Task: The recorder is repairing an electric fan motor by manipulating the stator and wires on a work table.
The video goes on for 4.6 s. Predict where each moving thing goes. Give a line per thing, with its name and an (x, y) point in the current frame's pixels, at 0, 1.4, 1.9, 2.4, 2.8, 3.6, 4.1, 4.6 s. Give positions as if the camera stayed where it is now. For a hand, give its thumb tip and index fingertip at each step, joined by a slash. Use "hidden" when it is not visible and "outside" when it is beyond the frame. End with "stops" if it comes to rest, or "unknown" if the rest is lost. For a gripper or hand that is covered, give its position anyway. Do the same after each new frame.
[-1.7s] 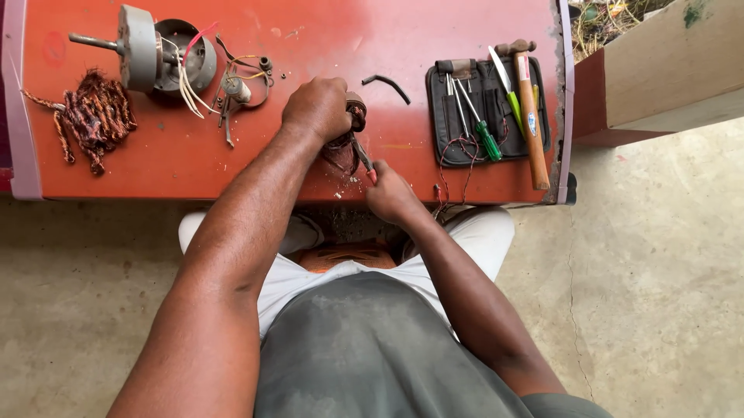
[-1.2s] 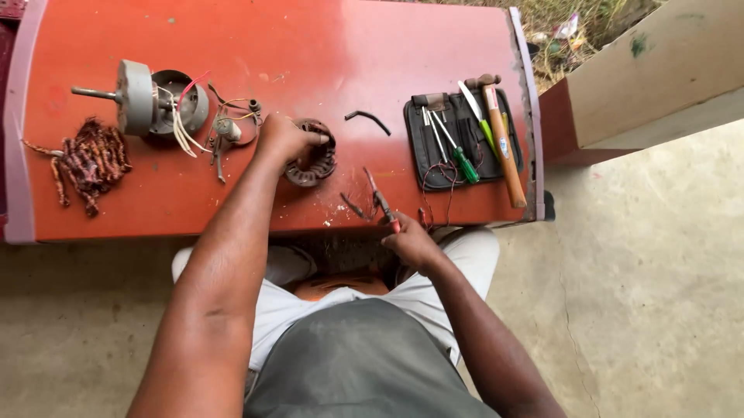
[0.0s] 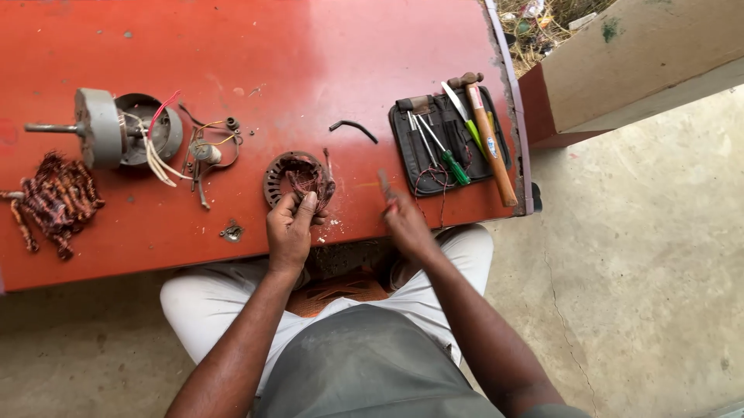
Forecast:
round slotted motor stator: (295, 182) (295, 182) (295, 182) (305, 196) stops
red-handled pliers: (388, 195) (431, 162) stops
copper winding bundle: (321, 190) (323, 214) (312, 217) (290, 183) (221, 129) (300, 158) (322, 179) (336, 190)
left hand: (309, 195)/(317, 203) (297, 199)/(316, 199) (277, 180)/(287, 191) (241, 169)/(257, 177) (202, 126)/(227, 141) (281, 167)/(307, 151) (299, 181)/(316, 185) (323, 190)/(331, 187)
right hand: (391, 210)/(384, 200) (331, 198)/(323, 201) (326, 210)/(327, 202) (327, 206)/(334, 164) (313, 207)/(330, 166) (328, 209)/(328, 187) (342, 218)/(337, 209) (359, 211)/(356, 205)

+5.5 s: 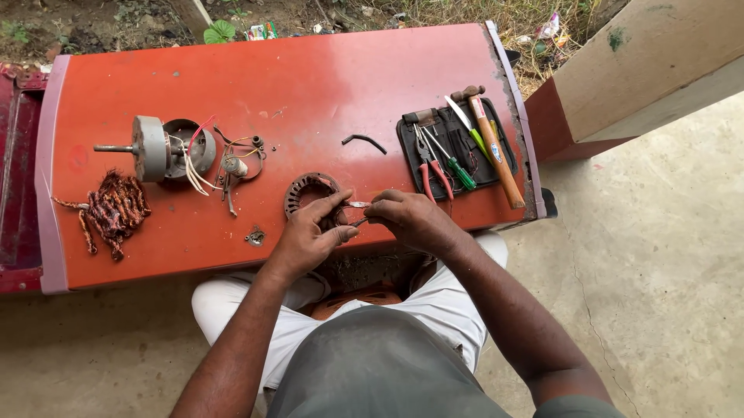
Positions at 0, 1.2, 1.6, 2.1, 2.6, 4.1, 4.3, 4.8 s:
copper winding bundle: (355, 211) (347, 216) (361, 226) (353, 223) (357, 230) (342, 237) (341, 244) (296, 239)
left hand: (356, 235)/(350, 189) (345, 216)/(342, 211) (354, 234)/(352, 220) (348, 228)/(345, 218) (342, 231)/(343, 221) (333, 243)/(337, 236) (326, 249)/(326, 243) (281, 256)/(282, 246)
right hand: (377, 219)/(368, 213) (357, 235)/(358, 193) (371, 216)/(371, 230) (369, 233)/(364, 216) (363, 228)/(368, 232) (355, 243)/(361, 233) (355, 246)/(357, 238) (310, 233)/(309, 231)

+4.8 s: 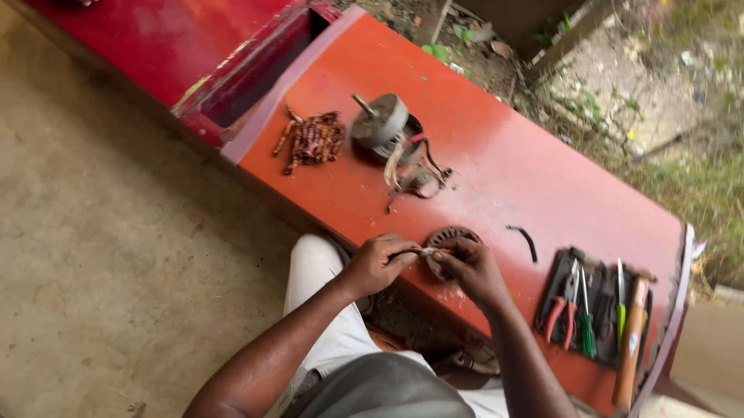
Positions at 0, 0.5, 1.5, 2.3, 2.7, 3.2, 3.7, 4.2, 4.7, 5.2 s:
round slotted motor stator: (452, 252) (452, 252) (452, 252) (470, 256) (471, 264) (484, 261) (485, 261) (482, 259) (467, 244) (452, 229)
copper winding bundle: (427, 251) (327, 161) hidden hidden hidden hidden hidden hidden hidden hidden
copper winding bundle: hidden hidden hidden hidden hidden hidden hidden hidden (472, 249) (491, 279)
white capacitor with wires: (420, 181) (420, 181) (420, 181) (420, 181) (420, 181) (420, 181) (420, 181) (420, 181) (420, 181) (439, 184)
left hand: (412, 256)/(417, 249) (317, 169)/(304, 156) (392, 216)/(393, 207) (477, 234)/(459, 213) (485, 243)/(476, 236) (493, 241)/(487, 233) (495, 234)/(488, 230) (491, 244)/(484, 225) (464, 225)/(460, 213) (448, 210)/(448, 199)
right hand: (437, 254)/(433, 250) (330, 155)/(330, 164) (511, 254)/(512, 246) (472, 273)/(473, 262) (469, 271)/(463, 276) (464, 270)/(466, 285) (476, 275)/(474, 288) (479, 270)/(476, 281) (472, 253)/(472, 261) (498, 289)/(494, 300)

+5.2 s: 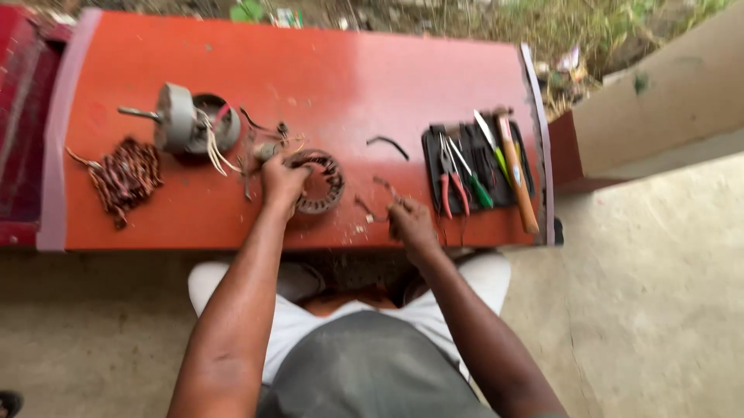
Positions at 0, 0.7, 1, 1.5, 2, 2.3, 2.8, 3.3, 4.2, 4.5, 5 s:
copper winding bundle: (380, 201) (363, 197) (354, 218) (360, 232) (364, 229) (352, 224) (350, 230) (354, 225) stops
left hand: (307, 163)/(302, 153) (356, 195)/(362, 198) (345, 200)/(352, 212) (355, 230)/(354, 235) (370, 243)/(369, 218) (360, 230)/(360, 214) (351, 245)/(357, 224) (344, 235)/(340, 220) (332, 228)/(339, 212) (338, 222)/(342, 208) (333, 229)/(341, 219)
right hand: (390, 206)/(393, 217) (365, 199)/(357, 208) (372, 211)/(369, 193) (375, 242)/(365, 218) (376, 226)/(369, 218) (385, 238)/(364, 203) (368, 235)/(362, 214) (358, 226)/(361, 243) (363, 216)/(366, 235) (350, 247)/(362, 195) (367, 227)/(364, 225)

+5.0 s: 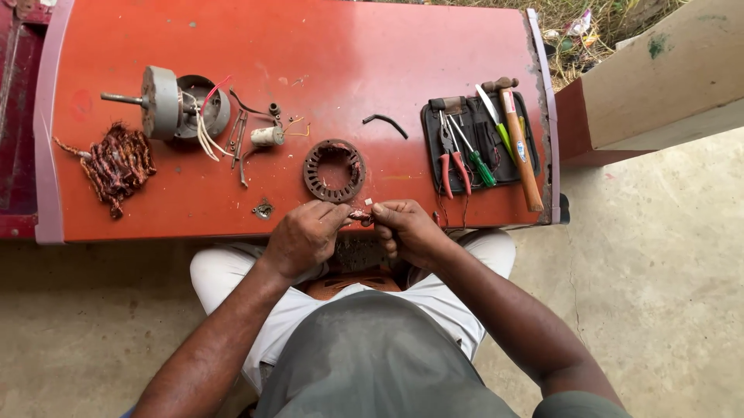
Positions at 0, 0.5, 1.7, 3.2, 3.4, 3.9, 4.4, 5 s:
round slotted motor stator: (334, 171) (334, 171) (334, 171) (334, 171) (334, 171) (334, 171) (356, 177) (365, 173)
copper winding bundle: (360, 216) (360, 221) (345, 215) (181, 174) (184, 175) hidden hidden hidden
left hand: (339, 220)/(346, 210) (338, 226)/(348, 212) (346, 223)/(349, 208) (145, 194)/(126, 188) (145, 191)/(132, 185) (177, 208)/(179, 211) (349, 181)/(330, 166) (357, 140)/(348, 142)
right hand: (374, 218)/(371, 217) (372, 233)/(376, 219) (363, 203)/(360, 197) (184, 172)/(188, 171) (188, 177)/(191, 164) (327, 161)/(323, 153) (380, 181)/(388, 176) (375, 176)/(373, 181)

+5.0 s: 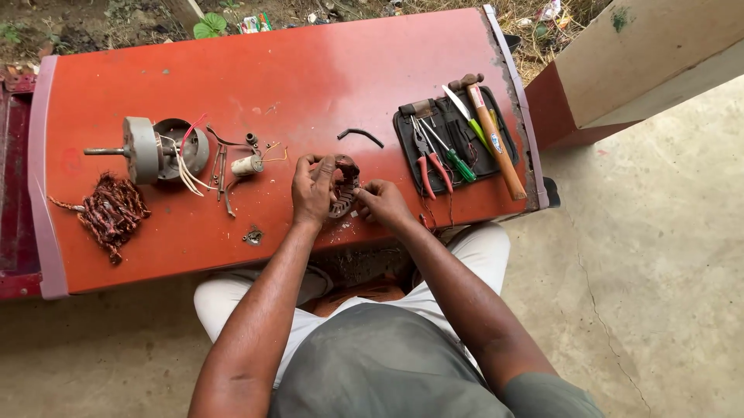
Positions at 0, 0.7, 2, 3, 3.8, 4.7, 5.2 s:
round slotted motor stator: (341, 187) (352, 192) (298, 192) stops
copper winding bundle: (356, 189) (365, 196) (349, 208) (336, 226) (327, 230) (333, 228) (335, 236)
left hand: (328, 156)/(323, 159) (341, 162)/(335, 162) (318, 197)/(310, 182) (330, 232)/(339, 218) (334, 245)/(329, 207) (329, 228)/(331, 220) (329, 246)/(331, 241)
right hand: (356, 188)/(355, 193) (362, 198)/(369, 207) (354, 211)/(352, 222) (349, 225)/(346, 219) (346, 244)/(339, 213) (340, 233)/(334, 221) (357, 241)/(350, 226)

